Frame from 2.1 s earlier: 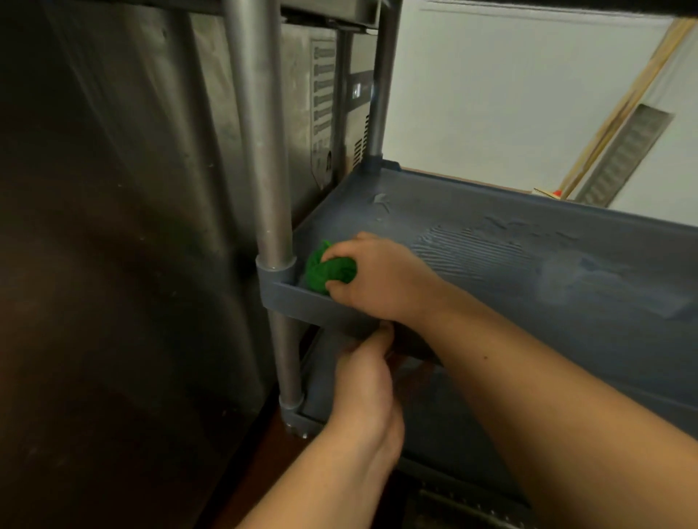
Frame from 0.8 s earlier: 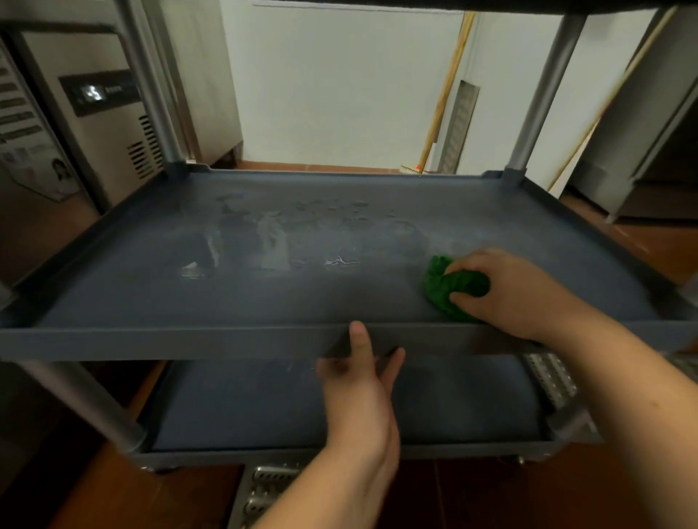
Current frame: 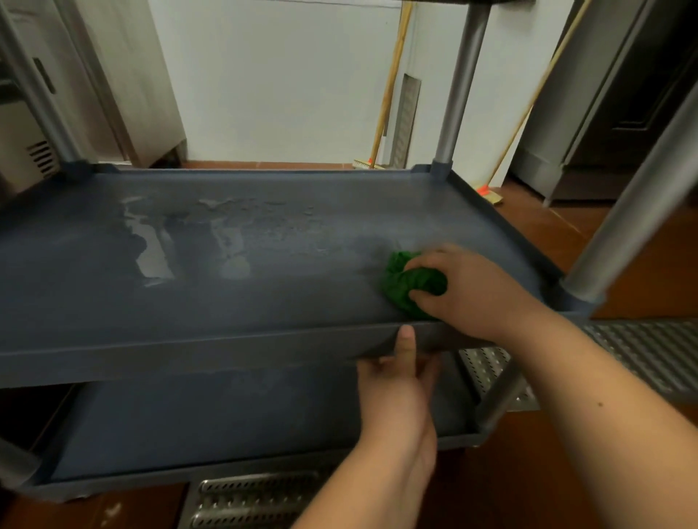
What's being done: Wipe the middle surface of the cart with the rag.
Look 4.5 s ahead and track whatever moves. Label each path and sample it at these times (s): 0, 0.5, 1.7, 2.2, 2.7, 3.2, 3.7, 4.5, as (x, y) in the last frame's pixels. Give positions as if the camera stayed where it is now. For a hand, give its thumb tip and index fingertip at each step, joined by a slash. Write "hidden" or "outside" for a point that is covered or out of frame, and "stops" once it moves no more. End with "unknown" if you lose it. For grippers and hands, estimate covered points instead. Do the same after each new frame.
green rag: (411, 282) (453, 281) outside outside (124, 267) (254, 255) (377, 248) (435, 237)
left hand: (406, 326)/(396, 323) (366, 329)/(367, 326) outside outside (49, 304)/(60, 278) (221, 299)/(238, 288) (263, 283)/(282, 257) (274, 294)/(300, 279)
right hand: (409, 294)/(402, 265) (451, 290)/(443, 263) outside outside (110, 276)/(125, 249) (245, 266)/(250, 253) (369, 252)/(375, 233) (426, 235)/(439, 216)

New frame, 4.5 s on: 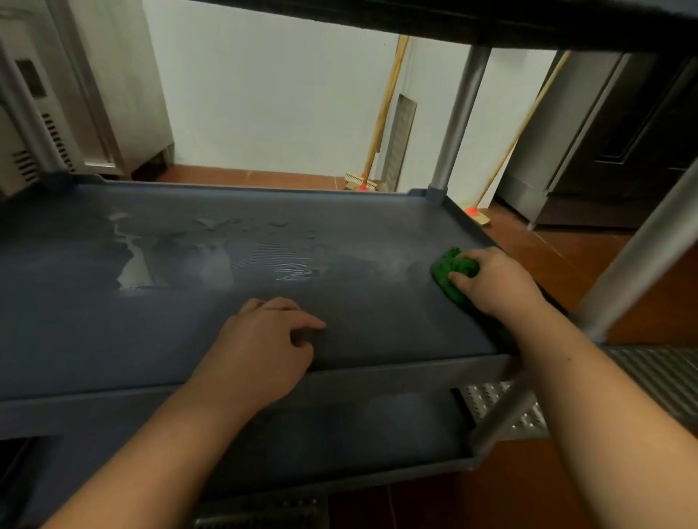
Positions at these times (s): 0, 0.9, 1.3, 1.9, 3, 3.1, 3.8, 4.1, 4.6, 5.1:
green rag: (455, 275) (322, 274) (245, 274) (35, 286) outside outside outside (24, 273) (99, 266) (157, 256)
left hand: (302, 339)/(325, 320) (239, 344)/(252, 335) (105, 341)/(125, 343) outside/(38, 367) outside outside outside (2, 322)/(25, 335) (9, 344)/(34, 352) (84, 319)/(100, 319)
right hand: (448, 274)/(458, 253) (313, 276)/(318, 258) (236, 284)/(241, 272) (22, 293)/(44, 280) outside outside outside (3, 285)/(34, 262) (82, 265)/(110, 239) (142, 262)/(168, 244)

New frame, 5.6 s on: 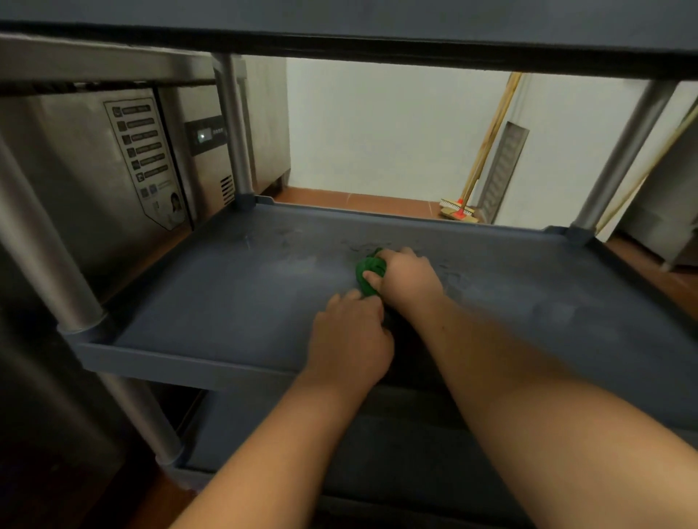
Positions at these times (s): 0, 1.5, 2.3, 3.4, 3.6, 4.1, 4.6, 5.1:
green rag: (370, 274) (558, 293) (614, 298) (606, 290) (598, 279) (517, 266) (438, 253) (310, 243)
left hand: (372, 327)/(376, 320) (482, 351)/(485, 326) (479, 350)/(484, 327) (602, 341)/(598, 323) (571, 349)/(575, 332) (512, 349)/(529, 336) (381, 309)/(391, 299) (263, 299)/(278, 297)
right hand: (364, 271)/(377, 258) (554, 288)/(564, 280) (597, 313)/(617, 280) (649, 241)/(656, 225) (578, 281)/(613, 250) (518, 253)/(533, 229) (437, 247)/(451, 221) (306, 240)/(321, 211)

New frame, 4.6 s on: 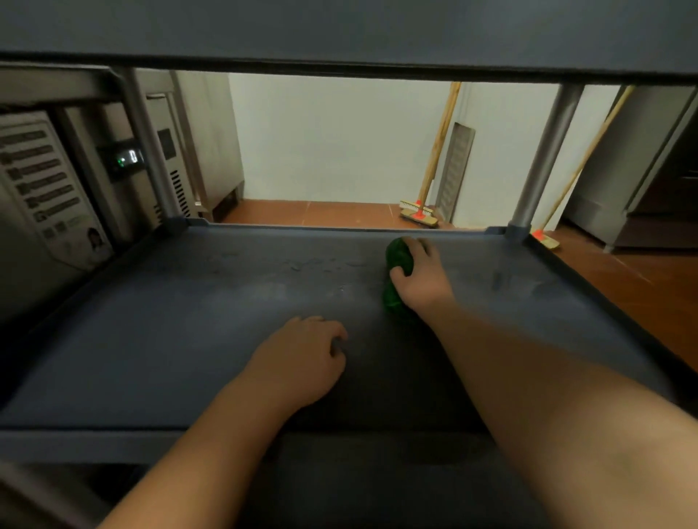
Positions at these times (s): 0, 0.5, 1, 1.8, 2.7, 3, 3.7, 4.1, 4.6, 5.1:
green rag: (397, 270) (259, 271) (191, 275) (198, 274) (143, 276) (211, 272) (363, 266) (428, 266) (519, 265) (397, 251)
left hand: (339, 344)/(350, 331) (201, 351)/(220, 344) (152, 341)/(167, 342) (184, 328)/(192, 327) (137, 342)/(146, 333) (194, 313)/(196, 301) (357, 291)/(352, 269) (428, 290)/(422, 280) (418, 291)/(416, 277) (316, 297)/(315, 281)
right hand: (395, 265)/(407, 235) (254, 269)/(268, 236) (198, 258)/(195, 239) (177, 299)/(197, 256) (158, 289)/(150, 260) (229, 285)/(224, 254) (382, 278)/(377, 246) (453, 277)/(446, 247) (539, 275)/(544, 250) (403, 259)/(405, 239)

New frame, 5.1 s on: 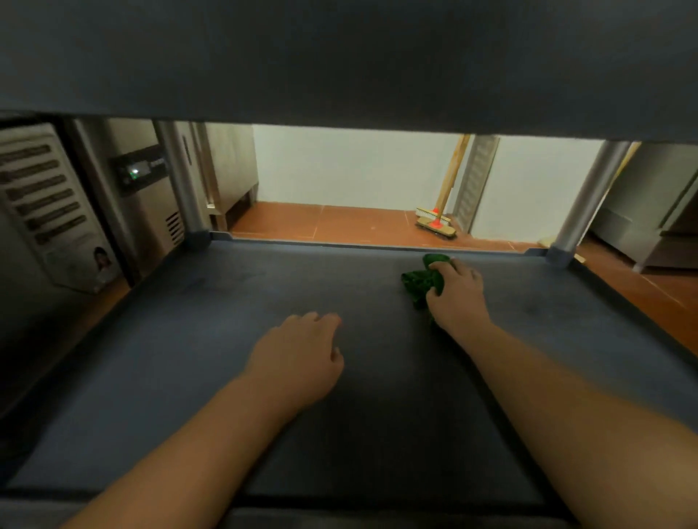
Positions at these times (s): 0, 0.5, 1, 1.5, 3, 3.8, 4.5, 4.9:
green rag: (425, 280) (267, 268) (156, 272) (359, 264) (309, 246) (193, 251) (451, 256) (547, 265)
left hand: (339, 342)/(338, 320) (186, 342)/(192, 324) (170, 344)/(175, 338) (316, 322)/(312, 323) (246, 315)/(247, 313) (204, 305)/(205, 305) (410, 306)/(404, 307) (457, 319)/(451, 321)
right hand: (433, 290)/(434, 267) (269, 277)/(272, 250) (166, 288)/(166, 268) (378, 269)/(374, 249) (312, 253)/(318, 229) (213, 259)/(203, 246) (473, 268)/(460, 250) (565, 282)/(560, 259)

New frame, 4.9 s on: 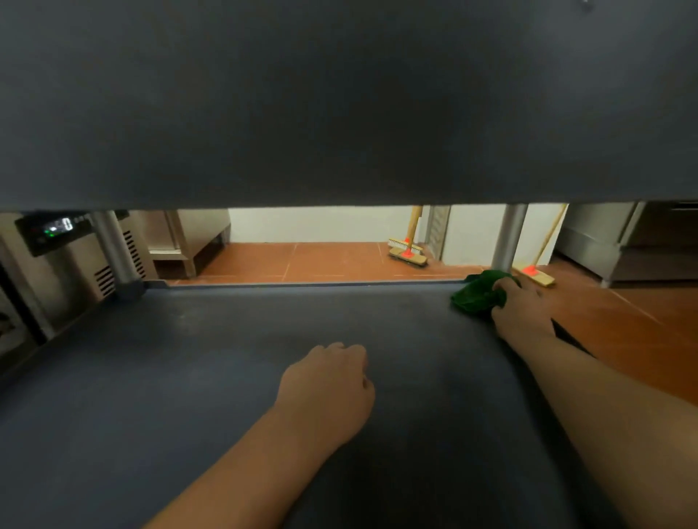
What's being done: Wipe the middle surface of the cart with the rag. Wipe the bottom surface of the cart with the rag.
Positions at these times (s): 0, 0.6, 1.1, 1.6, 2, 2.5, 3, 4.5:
green rag: (482, 293) (198, 324) (34, 370) (396, 372) (550, 376) (456, 498) outside outside
left hand: (364, 366)/(362, 367) (89, 405)/(96, 403) outside (278, 467)/(281, 445) (373, 512)/(375, 472) outside outside outside
right hand: (500, 310)/(494, 286) (201, 342)/(198, 320) (62, 404)/(56, 379) (429, 398)/(411, 374) (593, 404)/(573, 373) (480, 520)/(489, 487) outside outside

